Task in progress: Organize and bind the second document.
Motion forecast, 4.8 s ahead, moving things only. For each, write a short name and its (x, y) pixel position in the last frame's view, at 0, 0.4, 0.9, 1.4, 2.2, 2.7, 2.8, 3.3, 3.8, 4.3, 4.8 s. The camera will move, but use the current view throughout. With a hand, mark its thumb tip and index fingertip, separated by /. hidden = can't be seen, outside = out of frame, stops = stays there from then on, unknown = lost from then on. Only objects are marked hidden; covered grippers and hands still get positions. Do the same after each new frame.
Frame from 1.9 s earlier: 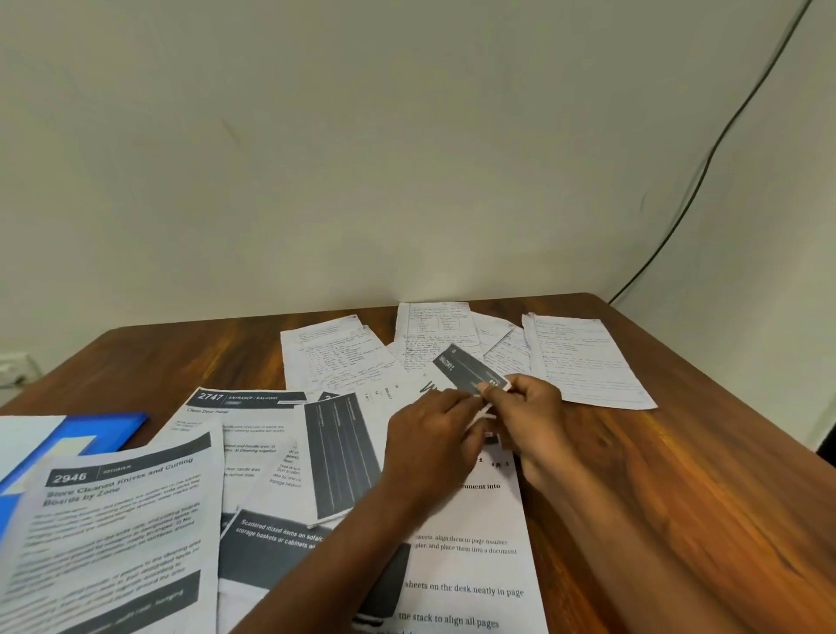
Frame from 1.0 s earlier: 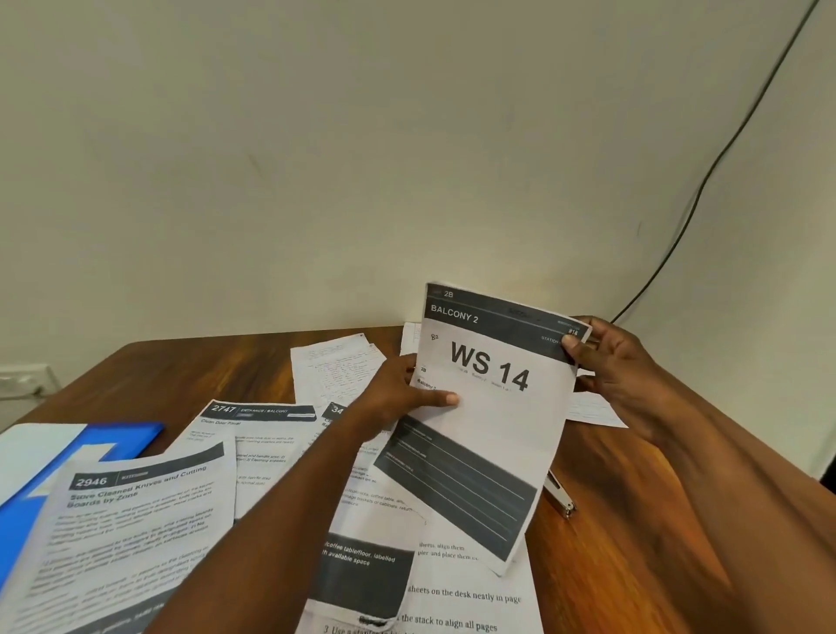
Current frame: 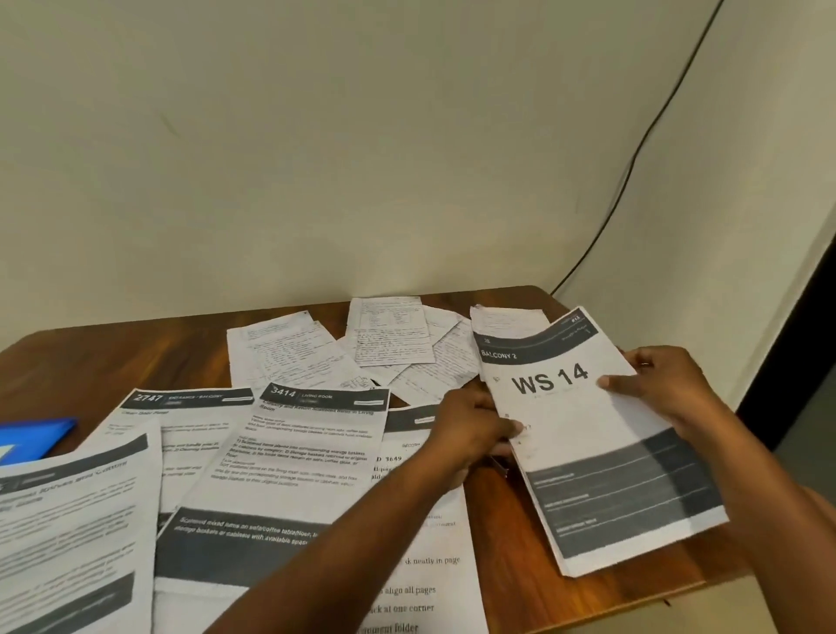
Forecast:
WS 14 printed document: (590, 438) (614, 468) (605, 476) (560, 437) stops
printed sheet headed 3414: (287, 481) (287, 481) (287, 481) (293, 486) (287, 440) (285, 434) stops
left hand: (519, 431)/(512, 413) (555, 456)/(548, 443) (541, 446)/(519, 422) (363, 452)/(336, 406) (310, 419)/(273, 386) (262, 382)/(233, 365) (259, 378)/(238, 364) (248, 369)/(241, 360) (244, 366)/(241, 358) (251, 376)/(237, 363) (261, 386)/(238, 367)
right hand: (596, 379)/(610, 372) (613, 405)/(634, 399) (600, 413)/(631, 402) (383, 442)/(394, 413) (324, 434)/(327, 399) (332, 404)/(333, 391) (338, 389)/(341, 376) (356, 376)/(366, 355) (363, 371)/(366, 355) (389, 357)/(387, 341) (416, 380)/(414, 362)

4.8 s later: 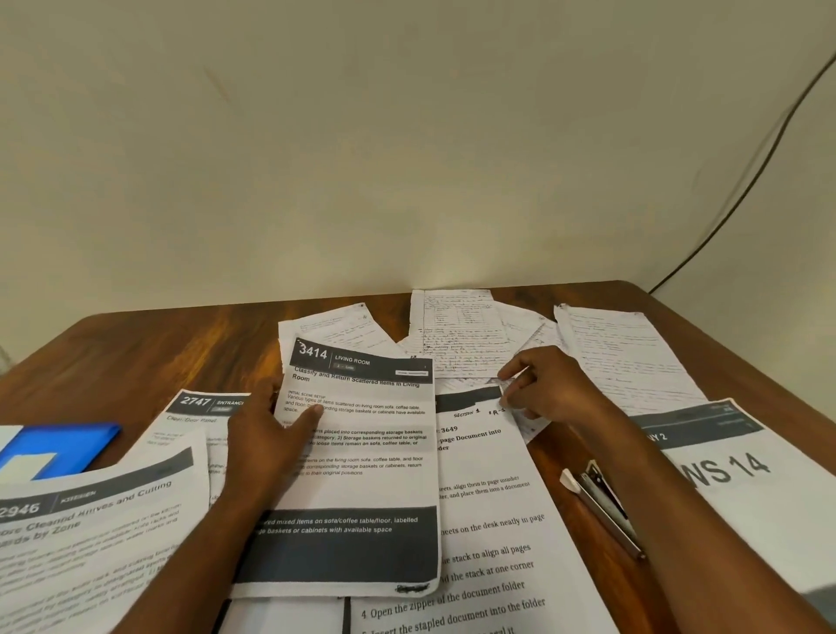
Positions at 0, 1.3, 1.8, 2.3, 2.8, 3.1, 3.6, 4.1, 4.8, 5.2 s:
printed sheet headed 3414: (350, 464) (333, 461) (322, 402) stops
Task ID 3649 instruction sheet: (481, 536) (485, 486) (532, 463) (443, 513) (402, 519) (379, 535) (372, 539) (379, 538) stops
printed sheet about pillows: (468, 397) (468, 397) (468, 397) (468, 397) (468, 397) (468, 397) (468, 397) (504, 505) stops
left hand: (320, 402)/(294, 376) (283, 412)/(253, 357) (372, 414)/(362, 387) (365, 419)/(361, 390) (340, 409)/(343, 385) (360, 419)/(342, 364) (366, 422)/(374, 412) (360, 426)/(372, 415) stops
right hand: (503, 402)/(500, 380) (522, 356)/(519, 357) (557, 337)/(554, 334) (487, 383)/(482, 380) (473, 408)/(471, 391) (450, 426)/(450, 413) (500, 382)/(497, 381) (499, 406)/(503, 393) (496, 395)/(493, 395) (491, 398)/(493, 389)

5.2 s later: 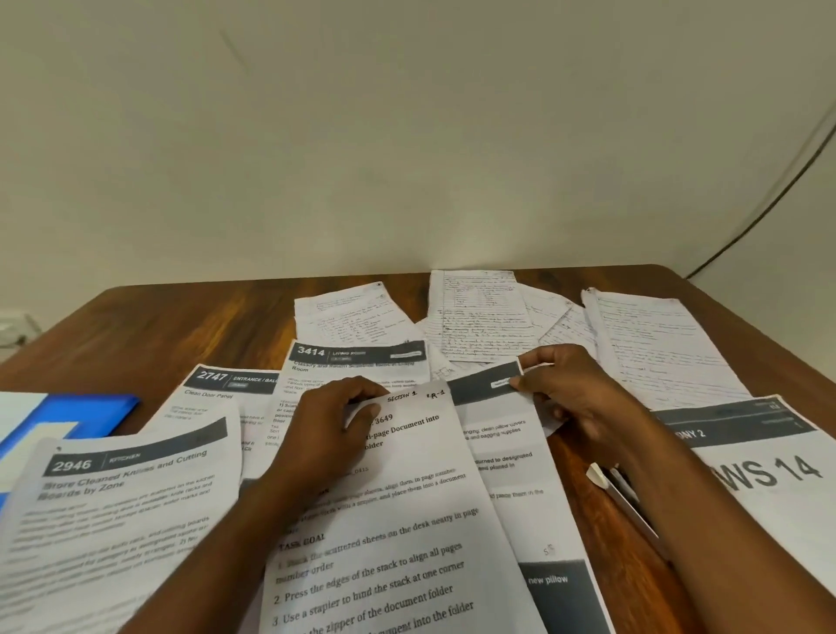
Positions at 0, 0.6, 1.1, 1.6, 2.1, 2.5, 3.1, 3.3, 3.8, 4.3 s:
printed sheet headed 3414: (340, 379) (340, 379) (331, 379) (386, 389) (432, 411) (441, 417) (429, 419) (430, 424) (409, 566) (409, 566)
Task ID 3649 instruction sheet: (392, 523) (375, 531) (361, 530) (372, 530) (400, 538) (398, 537) (400, 534) (409, 517) (418, 527) (451, 515)
printed sheet headed 2946: (111, 523) (111, 523) (111, 523) (111, 523) (111, 523) (111, 523) (111, 523) (111, 523) (5, 630) (128, 580)
printed sheet about pillows: (520, 490) (563, 530) stops
left hand: (374, 405)/(386, 393) (368, 409)/(378, 402) (365, 411)/(376, 402) (367, 408)/(378, 404) (374, 418)/(383, 415) (374, 421)/(385, 418) (376, 415)/(386, 413) (365, 405)/(375, 398) (338, 430)/(291, 386) (414, 415)/(328, 392)
right hand: (512, 383)/(515, 374) (456, 403)/(429, 391) (410, 410)/(405, 407) (450, 416)/(465, 376) (490, 432)/(482, 399) (470, 372)/(462, 377) (461, 392)/(464, 383) (455, 392)/(477, 359) (427, 438)/(438, 438) (465, 431)/(473, 429)

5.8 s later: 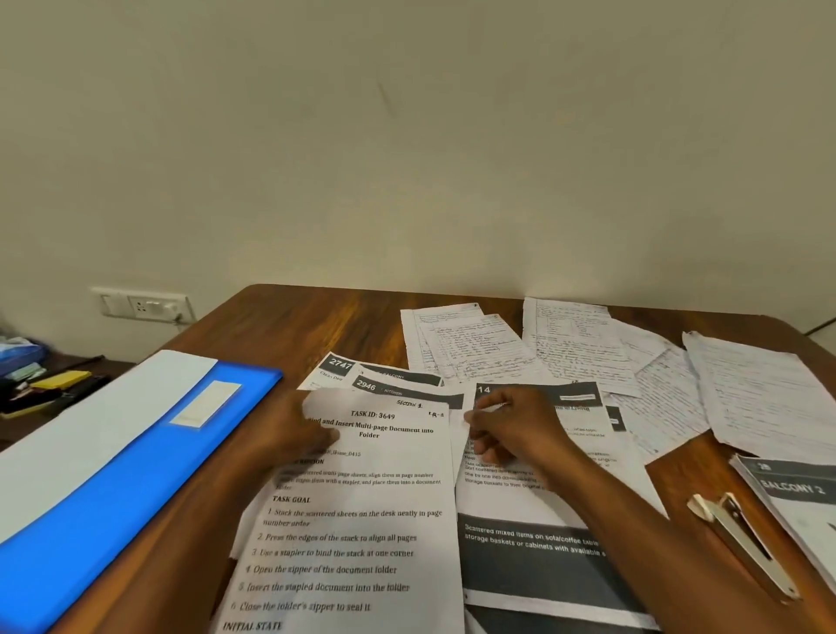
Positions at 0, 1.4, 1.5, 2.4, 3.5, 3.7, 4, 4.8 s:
printed sheet headed 3414: (555, 494) (555, 494) (555, 494) (555, 494) (555, 494) (555, 494) (555, 494) (585, 513)
Task ID 3649 instruction sheet: (359, 516) (391, 516) (390, 515) (436, 485) (477, 497) (427, 498) (355, 491) (318, 498)
printed sheet headed 2946: (392, 399) (496, 477) (494, 476) (542, 516) hidden hidden hidden hidden
left hand: (341, 428)/(333, 405) (379, 431)/(363, 401) (376, 430)/(367, 399) (421, 394)/(409, 377) (424, 415)/(422, 394) (398, 410)/(399, 390) (333, 405)/(327, 398) (296, 413)/(291, 407)
right hand: (467, 420)/(476, 411) (524, 405)/(523, 406) (523, 402)/(521, 406) (526, 387)/(517, 407) (514, 407)/(504, 392) (499, 398)/(486, 406) (467, 435)/(459, 406) (432, 517)/(438, 442)

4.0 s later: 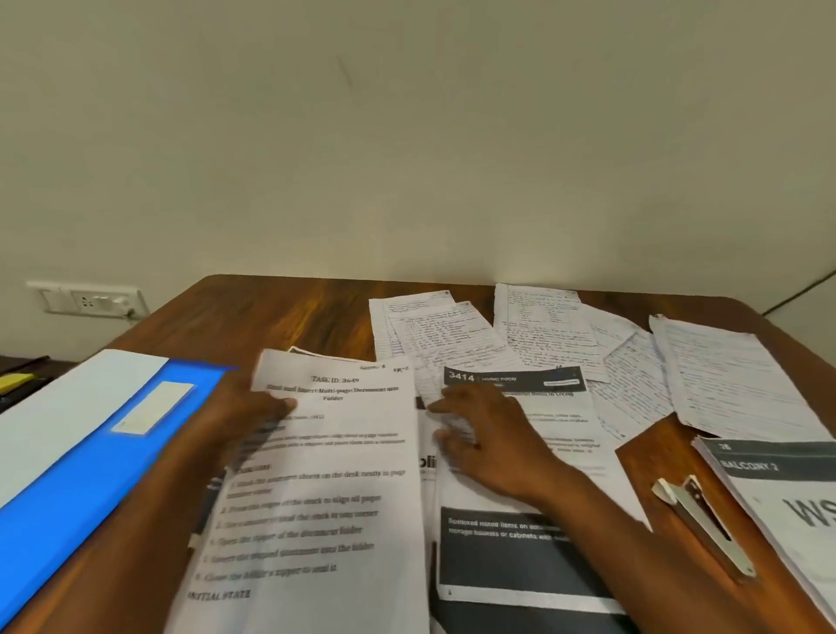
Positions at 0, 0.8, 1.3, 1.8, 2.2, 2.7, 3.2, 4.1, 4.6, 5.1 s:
printed sheet headed 3414: (529, 484) (553, 512) (554, 520) (554, 516) (554, 516) (554, 516) (554, 516) (554, 516) (639, 547) (638, 544)
Task ID 3649 instruction sheet: (320, 494) (281, 503) (279, 507) (295, 510) (296, 508) (295, 508) (293, 508) (292, 497) (330, 502) (355, 505)
printed sheet headed 2747: (256, 421) (256, 421) (256, 421) (256, 421) (372, 404) (383, 398) (386, 394) (491, 525) (534, 548) (534, 548)
left hand: (294, 404)/(288, 397) (254, 415)/(249, 408) (248, 419)/(244, 414) (266, 416)/(264, 411) (270, 417)/(266, 412) (274, 415)/(270, 409) (275, 417)/(275, 410) (278, 416)/(283, 397) (312, 419)/(307, 407) (336, 422)/(338, 411)
right hand: (435, 431)/(427, 401) (397, 521)/(406, 440) (383, 512)/(383, 443) (423, 455)/(420, 426) (402, 421)/(427, 368) (437, 376)/(441, 382) (448, 367)/(443, 364) (534, 393)/(521, 393) (600, 426)/(608, 401) (609, 427)/(613, 414)

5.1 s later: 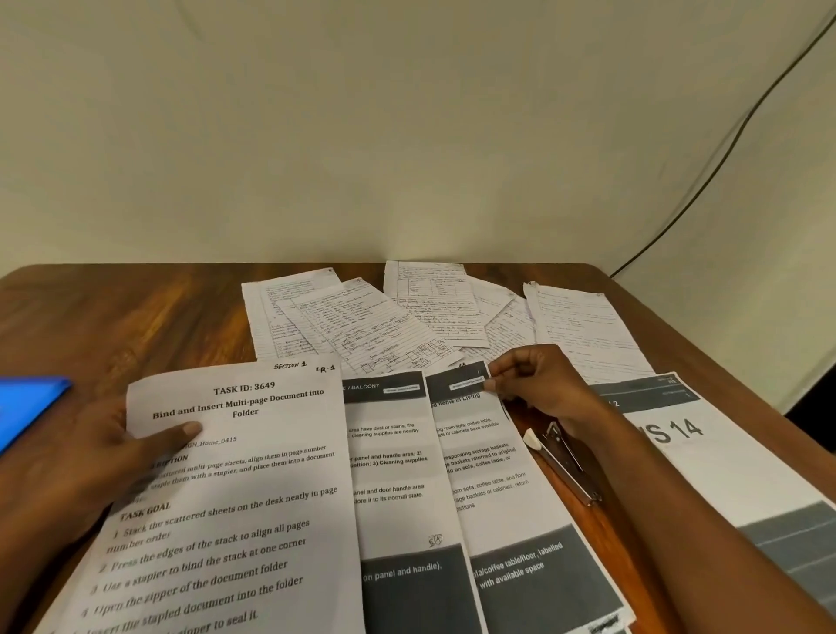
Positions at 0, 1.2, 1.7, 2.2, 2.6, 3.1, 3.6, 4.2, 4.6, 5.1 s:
printed sheet headed 3414: (509, 490) (516, 307) (420, 397) (421, 436) (429, 424) (440, 429) (427, 439) hidden hidden hidden
Task ID 3649 instruction sheet: (229, 512) (252, 520) (250, 507) (248, 491) (292, 467) (323, 458) (334, 460) (353, 449) (356, 442) (351, 431)
left hand: (197, 425)/(201, 412) (211, 414)/(205, 396) (209, 421)/(207, 399) (209, 421)/(213, 393) (262, 384)/(250, 370) (289, 376)/(282, 348) (290, 378)/(286, 355) (291, 374)/(232, 324) (306, 381)/(309, 367) (295, 369)/(299, 365)
right hand: (486, 388)/(489, 376) (573, 185)/(570, 183) (443, 312)/(439, 313) (434, 347)/(428, 345) (441, 330)/(429, 338) (414, 323)/(415, 357) (407, 332)/(392, 337) (390, 355)/(387, 338) (388, 341)/(396, 327) (399, 344)/(400, 323)

